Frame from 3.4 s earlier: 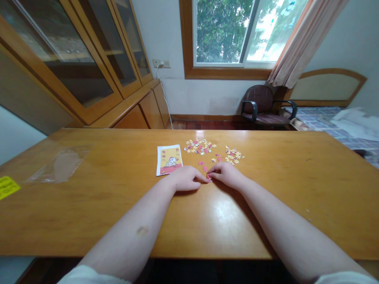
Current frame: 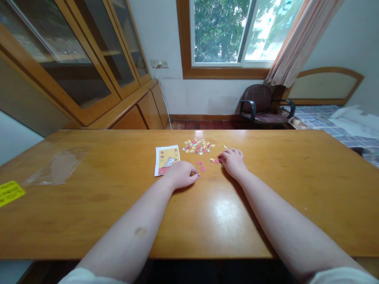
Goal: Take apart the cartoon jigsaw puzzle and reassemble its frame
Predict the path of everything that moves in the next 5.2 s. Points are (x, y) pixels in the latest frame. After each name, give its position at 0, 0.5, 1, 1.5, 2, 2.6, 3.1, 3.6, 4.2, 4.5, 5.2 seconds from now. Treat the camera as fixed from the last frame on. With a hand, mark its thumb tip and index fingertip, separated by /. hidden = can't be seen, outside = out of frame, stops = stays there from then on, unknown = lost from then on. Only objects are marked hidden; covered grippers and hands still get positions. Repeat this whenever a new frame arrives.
pink jigsaw piece with white marking: (202, 176) (205, 180) (207, 181) (207, 183) (207, 182) (207, 182) (204, 181) (201, 179) (198, 176) stops
pink jigsaw piece: (203, 169) (203, 169) (203, 169) (203, 169) (203, 169) (203, 169) (203, 173) (200, 172) (197, 171) stops
pink jigsaw piece: (200, 163) (200, 163) (200, 163) (200, 163) (200, 163) (200, 163) (200, 163) (200, 164) (205, 168) (208, 169) (215, 171)
pink jigsaw piece: (217, 161) (208, 167) (205, 173) (206, 176) (207, 177) (207, 178) (204, 177) (201, 175) (198, 173) stops
right hand: (220, 159)/(218, 159) (211, 165)/(210, 167) (208, 173)/(205, 173) (208, 173)/(206, 173) (208, 173)/(206, 174) (207, 175)/(207, 174) (210, 167)/(211, 167) (215, 161)/(215, 162) (209, 172)/(206, 172) (211, 170)/(209, 172) (216, 172)/(215, 172)

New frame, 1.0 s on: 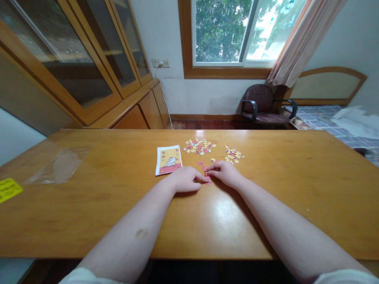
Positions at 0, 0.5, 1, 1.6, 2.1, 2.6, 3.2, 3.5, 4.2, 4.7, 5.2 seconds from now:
pink jigsaw piece with white marking: (208, 181) (208, 183) (208, 183) (208, 182) (205, 181) (202, 179) (199, 176) stops
pink jigsaw piece: (204, 169) (204, 169) (204, 169) (204, 169) (204, 173) (201, 172) (198, 171) stops
pink jigsaw piece: (201, 163) (201, 163) (201, 163) (201, 163) (201, 163) (201, 164) (206, 168) (209, 169) (216, 171) stops
pink jigsaw piece: (206, 173) (207, 177) (208, 177) (208, 178) (205, 177) (202, 175) (199, 173) stops
left hand: (197, 185)/(209, 183) (197, 185)/(210, 183) (197, 185)/(209, 183) (197, 185)/(210, 183) (201, 182)/(205, 183) (198, 169)/(200, 166) (202, 171)/(206, 171) (195, 161)/(198, 162) (197, 166)/(198, 165) (199, 176)/(198, 171) (200, 176)/(198, 171)
right hand: (209, 173)/(206, 174) (209, 174)/(207, 173) (209, 174)/(207, 174) (208, 175)/(208, 174) (211, 168)/(212, 167) (216, 161)/(216, 162) (210, 172)/(207, 172) (212, 170)/(210, 172) (217, 173)/(216, 172) (221, 168)/(219, 167) (221, 161)/(221, 162)

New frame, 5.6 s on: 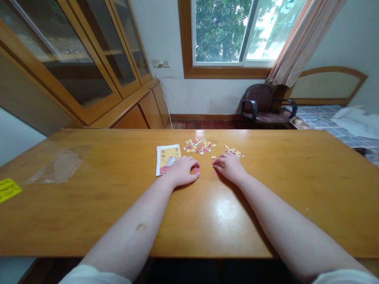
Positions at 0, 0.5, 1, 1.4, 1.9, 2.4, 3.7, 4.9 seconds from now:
pink jigsaw piece: (215, 165) (207, 172) stops
pink and yellow jigsaw piece: hidden hidden hidden hidden hidden (226, 163) (215, 165) (215, 165)
left hand: (200, 175)/(198, 170) (199, 175)/(199, 170) (200, 177)/(204, 174) (201, 179)/(207, 176) (199, 175)/(201, 169) (199, 175)/(200, 169) (200, 172)/(201, 168) (193, 164)/(198, 163)
right hand: (214, 166)/(215, 166) (208, 173)/(209, 173) (218, 175)/(216, 173) (220, 163)/(221, 164) (230, 159)/(228, 160) (229, 163)/(227, 165) (224, 156)/(222, 156) (219, 160)/(220, 160)

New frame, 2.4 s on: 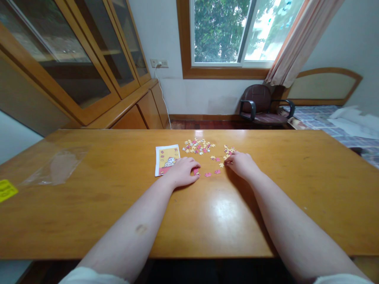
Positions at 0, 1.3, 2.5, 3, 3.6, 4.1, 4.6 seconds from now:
pink jigsaw piece: (218, 159) (218, 159) (218, 161) (207, 167) (199, 173) stops
pink and yellow jigsaw piece: (225, 163) (214, 165) stops
left hand: (199, 175)/(200, 170) (199, 172)/(200, 169) (192, 164)/(197, 163) (195, 169)/(195, 169) (198, 174)/(195, 172) stops
right hand: (228, 163)/(226, 165) (223, 156)/(222, 156) (218, 160)/(219, 160) (209, 170)/(207, 169) (200, 173)/(200, 174) (200, 173)/(200, 173) (207, 177)/(205, 177)

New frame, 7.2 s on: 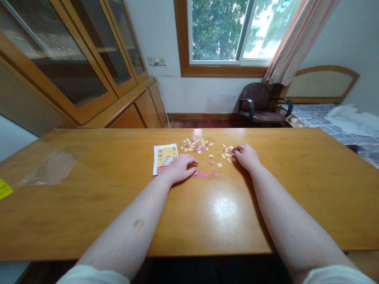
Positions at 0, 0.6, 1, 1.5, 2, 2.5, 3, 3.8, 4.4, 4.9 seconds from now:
pink patterned jigsaw piece: (232, 153) (232, 154) (231, 154) (208, 169) (211, 170) (211, 170) (211, 170) (215, 168) (217, 169) (216, 172)
left hand: (196, 169)/(197, 167) (196, 168)/(197, 167) (198, 171)/(200, 170) (202, 175)/(201, 176) (203, 174)/(203, 173) (208, 176)/(206, 177) (219, 194)/(214, 180) stops
right hand: (237, 152)/(232, 152) (232, 154)/(232, 154) (231, 153)/(232, 153) (208, 170)/(208, 171) (219, 161)/(218, 163) (228, 155)/(229, 159) (215, 171)/(210, 171) (218, 167)/(214, 169) (217, 171)/(216, 170) (218, 170)/(218, 173)

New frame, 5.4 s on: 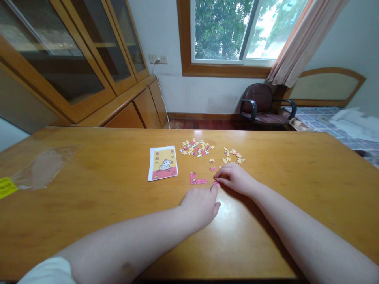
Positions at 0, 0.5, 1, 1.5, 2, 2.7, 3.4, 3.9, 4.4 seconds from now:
left hand: (218, 204)/(214, 189) (218, 204)/(213, 188) (219, 204)/(215, 185) (219, 202)/(214, 182) (220, 202)/(215, 182) (219, 203)/(215, 182) (218, 202)/(215, 181) (218, 201)/(215, 180) (218, 201)/(214, 187)
right hand: (217, 179)/(216, 180) (216, 179)/(216, 180) (218, 169)/(217, 168) (218, 170)/(219, 170) (219, 171)/(219, 174) (221, 174)/(216, 175) (246, 158)/(244, 160) (240, 162)/(238, 161) (238, 165)/(236, 165)

